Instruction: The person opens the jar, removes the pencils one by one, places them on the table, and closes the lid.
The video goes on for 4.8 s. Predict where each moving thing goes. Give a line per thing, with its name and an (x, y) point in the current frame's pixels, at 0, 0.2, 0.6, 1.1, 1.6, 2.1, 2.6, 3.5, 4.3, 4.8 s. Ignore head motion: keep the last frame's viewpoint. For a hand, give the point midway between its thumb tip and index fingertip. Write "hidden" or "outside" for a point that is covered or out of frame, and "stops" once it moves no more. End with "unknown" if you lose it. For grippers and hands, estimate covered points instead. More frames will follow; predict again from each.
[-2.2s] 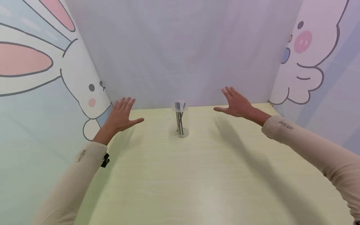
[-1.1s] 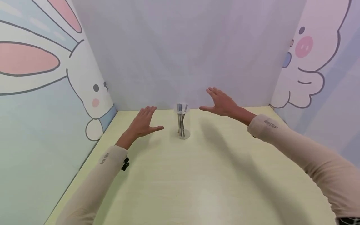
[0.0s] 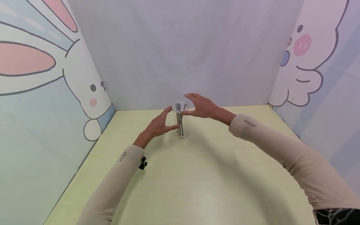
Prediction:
left hand: (175, 116) (178, 116) (180, 115) stops
right hand: (184, 104) (181, 105) (178, 107) (178, 107) (178, 108) (175, 106) stops

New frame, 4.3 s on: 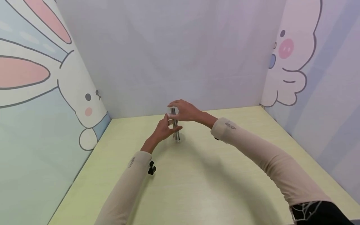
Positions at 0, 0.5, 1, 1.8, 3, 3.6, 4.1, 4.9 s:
clear plastic jar lid: (174, 111) (174, 111) (175, 110) (175, 107) (192, 116) (191, 129) (192, 134) (192, 133)
right hand: (168, 112) (168, 112) (168, 111) (169, 109) (189, 117) (188, 131) (188, 136) (188, 133)

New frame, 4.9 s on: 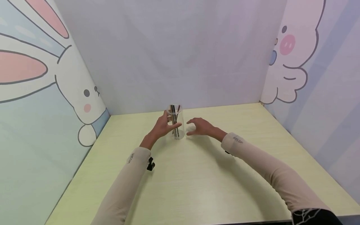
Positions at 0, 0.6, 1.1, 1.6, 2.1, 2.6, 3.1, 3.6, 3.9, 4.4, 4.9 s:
black pencil: hidden hidden hidden hidden hidden hidden (176, 119) (175, 118) (175, 114) (174, 106) (176, 98)
right hand: (188, 129) (186, 116) (185, 105) (181, 101) (175, 105) (173, 108) (173, 107) (171, 104) (171, 98) (171, 87) (173, 77)

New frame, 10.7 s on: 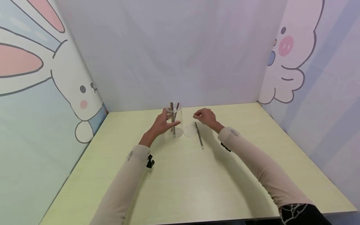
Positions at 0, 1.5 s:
right hand: (194, 116) (181, 99)

